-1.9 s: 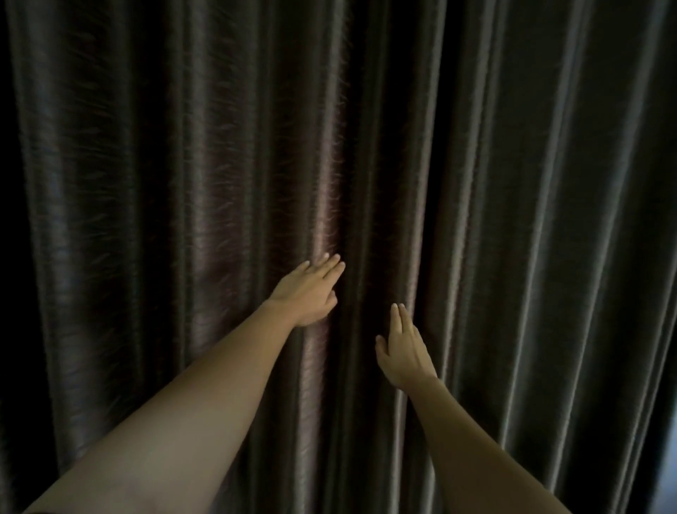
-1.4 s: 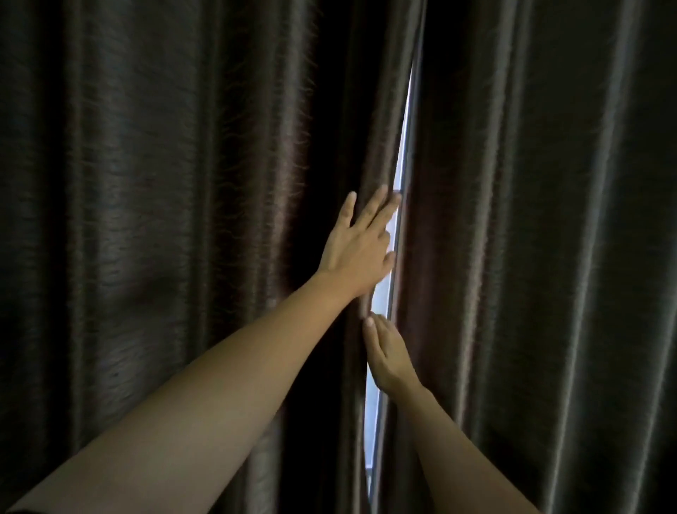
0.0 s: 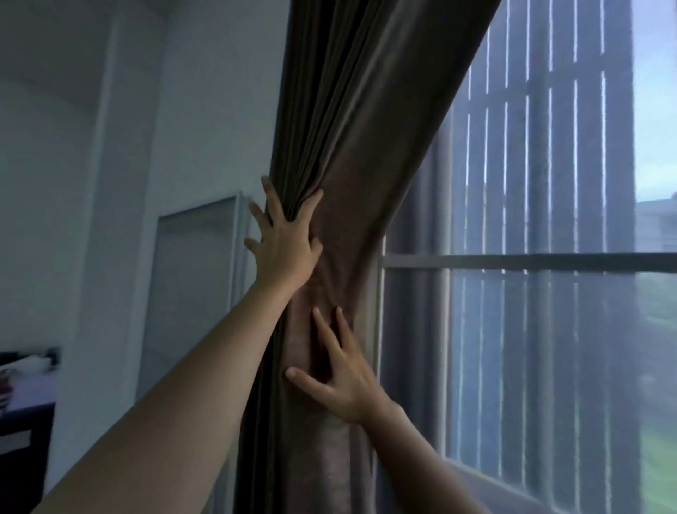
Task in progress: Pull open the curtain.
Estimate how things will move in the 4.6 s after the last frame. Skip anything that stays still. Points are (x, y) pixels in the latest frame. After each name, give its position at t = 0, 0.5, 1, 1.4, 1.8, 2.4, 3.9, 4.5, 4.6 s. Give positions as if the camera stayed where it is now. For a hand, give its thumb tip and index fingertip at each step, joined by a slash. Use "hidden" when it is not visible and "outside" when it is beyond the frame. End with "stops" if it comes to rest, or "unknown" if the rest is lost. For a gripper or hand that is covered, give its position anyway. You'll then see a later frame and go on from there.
brown curtain panel: (328, 244) (302, 253) (281, 237) (324, 248) (340, 308) hidden hidden hidden hidden
left hand: (317, 237)/(317, 187) (282, 271)/(258, 252) (264, 276)/(243, 261) (333, 255)/(321, 196) outside/(669, 176) unknown
right hand: (290, 370)/(316, 305) (290, 226)/(308, 196) (278, 232)/(291, 205) (374, 244)/(374, 196) outside unknown

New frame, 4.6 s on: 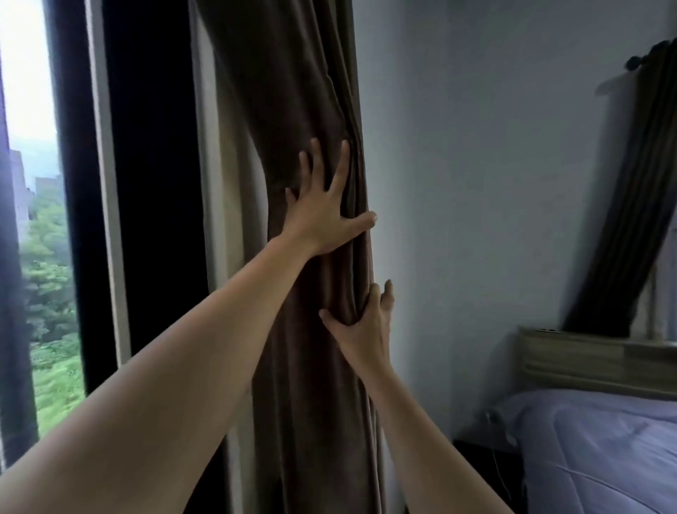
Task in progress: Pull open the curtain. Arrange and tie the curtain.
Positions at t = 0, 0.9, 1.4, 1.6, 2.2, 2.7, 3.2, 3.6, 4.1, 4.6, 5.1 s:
brown curtain panel: (323, 260) (358, 264) (396, 296) (386, 295) (370, 380) (329, 400) (373, 403) (433, 424) (390, 446) (377, 456) (373, 456)
left hand: (376, 214)/(342, 139) (380, 227)/(354, 168) (353, 256)/(316, 185) (324, 315)/(282, 246) (268, 385)/(175, 348) (157, 466)/(230, 426) (260, 435)/(286, 426) (319, 412)/(290, 394) (237, 449)/(219, 471) outside (295, 496)/(269, 498)
right hand: (318, 310)/(358, 285) (340, 299)/(340, 289) (340, 361)/(338, 292) (353, 403)/(334, 312) (375, 316)/(315, 282) (310, 424)/(276, 353) (346, 439)/(315, 419) (385, 389)/(385, 341) (315, 494)/(310, 422) outside outside

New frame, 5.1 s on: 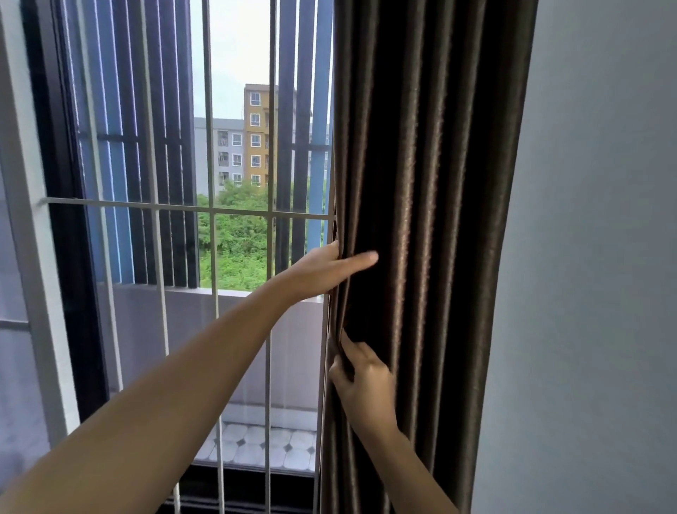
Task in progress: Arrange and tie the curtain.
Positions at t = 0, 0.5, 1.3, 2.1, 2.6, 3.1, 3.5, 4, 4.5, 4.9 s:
brown curtain panel: (418, 254) (416, 269) (419, 266) (416, 270) (420, 271) (425, 275) (426, 288) (423, 290) (430, 295) (419, 297)
left hand: (367, 258)/(363, 262) (347, 258)/(352, 253) (361, 268)/(371, 274) (360, 282)/(344, 271) (360, 281)/(359, 263) (393, 290)/(377, 274) (376, 285)/(368, 268) (378, 283)/(375, 256) (401, 291)/(388, 260) (384, 290)/(386, 269)
right hand: (337, 358)/(341, 328) (376, 283)/(406, 239) (330, 370)/(356, 334) (402, 298)/(425, 262) (369, 378)/(371, 344) (359, 387)/(357, 355) (413, 310)/(457, 271) (380, 383)/(379, 341) (373, 401)/(371, 358) (458, 318)/(476, 272)

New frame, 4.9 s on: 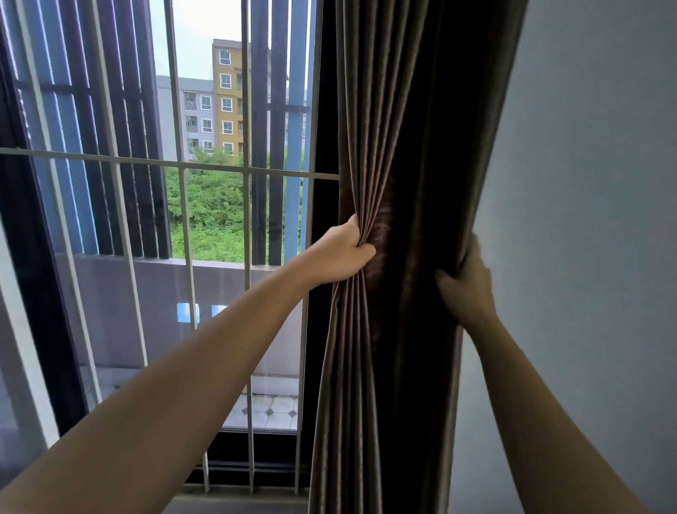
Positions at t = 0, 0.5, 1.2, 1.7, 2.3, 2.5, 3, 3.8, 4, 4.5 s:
brown curtain panel: (402, 254) (376, 241) (383, 232) (379, 209) (377, 215) (377, 219) (390, 231) (466, 270) (489, 274) (480, 279)
brown fabric curtain tieback: hidden (403, 428) (403, 428) (403, 428) (403, 428) (403, 428) (403, 428) (403, 428) (403, 428) (409, 394)
left hand: (367, 246)/(370, 226) (370, 246)/(369, 225) (372, 250)/(381, 233) (361, 252)/(382, 241) (356, 242)/(356, 236) (360, 253)/(369, 245) (408, 254)/(384, 244) (371, 304)/(379, 320) (390, 334)/(392, 343) (394, 349)/(395, 354)
right hand: (439, 275)/(458, 229) (377, 343)/(359, 293) (367, 308)/(367, 287) (414, 233)/(374, 241) (370, 276)/(355, 269) (357, 300)/(339, 301) (343, 298)/(329, 298) (433, 339)/(437, 329) (459, 335)/(464, 326) (454, 324)/(456, 317)

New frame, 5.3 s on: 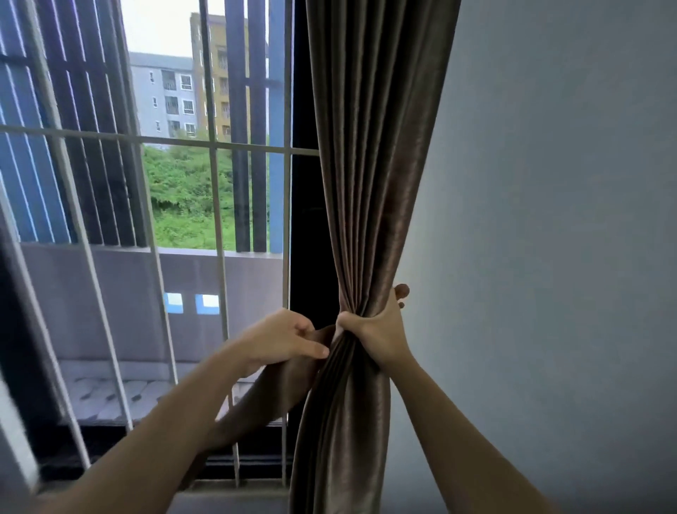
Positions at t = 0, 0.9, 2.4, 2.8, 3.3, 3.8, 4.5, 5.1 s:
brown curtain panel: (367, 249) (369, 227) (378, 232) (378, 237) (388, 234) (391, 230) (372, 230) (371, 228)
brown fabric curtain tieback: (264, 401) (392, 440) (395, 340) (382, 363) (389, 361) (393, 361) (377, 354) (380, 326)
left hand: (330, 353)/(314, 352) (379, 359)/(373, 352) (397, 332)/(363, 311) (355, 340)/(357, 287) (372, 335)/(370, 305) (376, 329)/(354, 324) (348, 298)/(358, 311) (349, 284)/(360, 282)
right hand: (337, 324)/(362, 284) (336, 267)/(364, 228) (398, 297)/(397, 292) (394, 292)/(368, 292) (395, 292)/(379, 292) (399, 293)/(384, 293) (390, 296)/(378, 285) (391, 306)/(382, 285)

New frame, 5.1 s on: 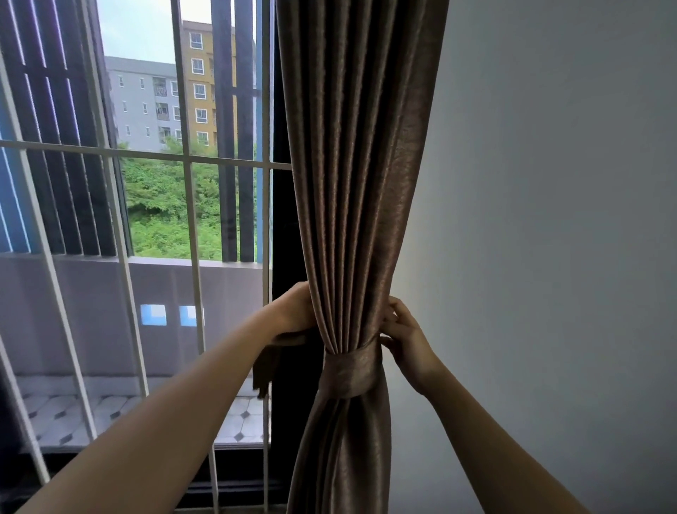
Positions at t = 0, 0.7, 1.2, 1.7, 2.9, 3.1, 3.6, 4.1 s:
brown curtain panel: (351, 249) (346, 254) (357, 252) (353, 265) (353, 265) (353, 265) (338, 266) (342, 258)
brown fabric curtain tieback: (350, 373) (346, 370) (357, 364) (359, 369) (347, 371) (354, 369) (366, 353) (353, 338)
left hand: (331, 304)/(341, 304) (330, 298)/(338, 300) (319, 292)/(326, 286) (318, 314)/(319, 314) (312, 372)/(288, 388) (368, 390)/(355, 402) (352, 365)/(370, 359) (352, 339)/(334, 334)
right hand: (374, 328)/(366, 305) (371, 317)/(366, 328) (398, 304)/(388, 301) (394, 323)/(391, 316) (369, 384)/(367, 334) (385, 388)/(363, 339) (380, 398)/(353, 349) (375, 346)/(370, 344)

